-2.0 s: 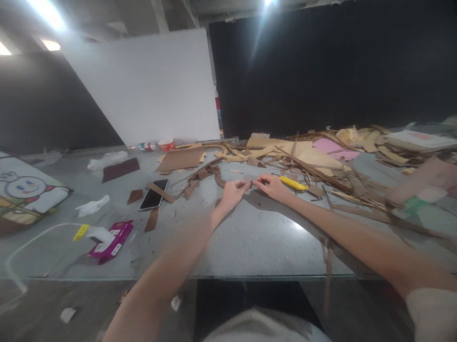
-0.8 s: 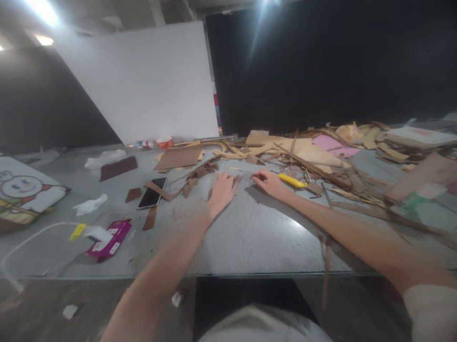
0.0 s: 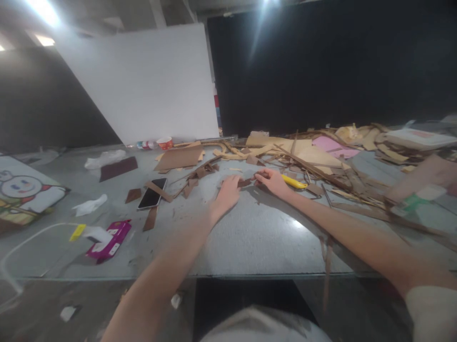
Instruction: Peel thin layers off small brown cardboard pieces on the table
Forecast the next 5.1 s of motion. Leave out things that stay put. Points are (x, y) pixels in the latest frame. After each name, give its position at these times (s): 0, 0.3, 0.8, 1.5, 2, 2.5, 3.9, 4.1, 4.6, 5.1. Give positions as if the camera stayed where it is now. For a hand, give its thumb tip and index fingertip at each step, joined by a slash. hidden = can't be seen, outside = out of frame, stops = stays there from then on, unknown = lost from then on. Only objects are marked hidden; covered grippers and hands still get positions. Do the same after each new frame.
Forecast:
left hand: (238, 189)/(244, 183) (239, 189)/(245, 184) (244, 186)/(250, 180) (247, 185)/(252, 181) (247, 186)/(252, 180) (244, 185)/(251, 176) (248, 184)/(248, 179) (246, 184)/(247, 179) (248, 185)/(251, 180) (249, 185)/(252, 180)
right hand: (254, 175)/(255, 177) (255, 175)/(256, 177) (254, 178)/(253, 179) (253, 178)/(253, 176) (254, 178)/(253, 177) (254, 181)/(248, 175) (253, 182)/(250, 184) (251, 182)/(249, 185) (252, 181)/(252, 183) (252, 178)/(253, 182)

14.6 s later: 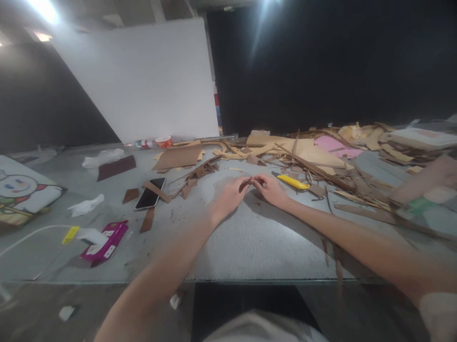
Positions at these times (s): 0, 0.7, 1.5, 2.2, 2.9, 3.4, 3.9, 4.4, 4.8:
curved brown cardboard strip: (245, 183) (241, 187) (235, 189) stops
small brown cardboard piece: (191, 181) (191, 181) (190, 182) (189, 182) (212, 171) (241, 181) (246, 183) stops
left hand: (249, 186)/(252, 180) (245, 186)/(251, 182) (206, 182)/(206, 182) (201, 181)/(201, 176) (211, 177)/(218, 170) (247, 181)/(243, 177) (247, 176)/(248, 180) (252, 182)/(250, 186) (253, 181)/(250, 186)

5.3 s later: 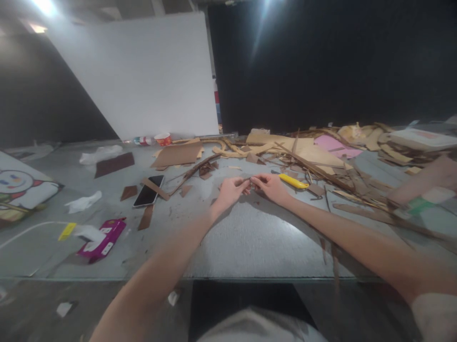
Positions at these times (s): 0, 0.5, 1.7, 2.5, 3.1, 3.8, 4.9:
left hand: (253, 179)/(249, 189) (253, 179)/(249, 191) (243, 195)/(251, 195) stops
right hand: (251, 179)/(252, 186) (251, 179)/(251, 188) (261, 184)/(253, 185) (261, 183)/(253, 185) (261, 183)/(253, 186) (259, 183)/(254, 185) (254, 184)/(254, 187)

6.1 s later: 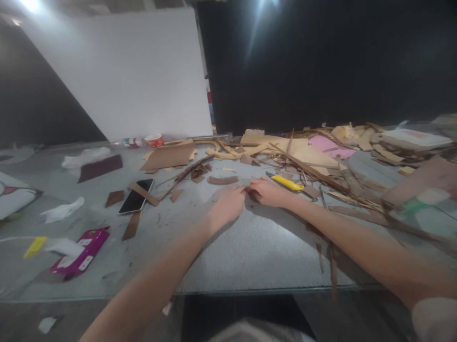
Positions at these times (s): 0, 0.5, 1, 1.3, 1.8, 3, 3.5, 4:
right hand: (252, 193)/(251, 198) (257, 192)/(255, 198) (249, 196)/(251, 195) (248, 195)/(251, 196) (250, 193)/(251, 195) (249, 189)/(252, 191) (252, 192)/(265, 200) (252, 193)/(263, 201)

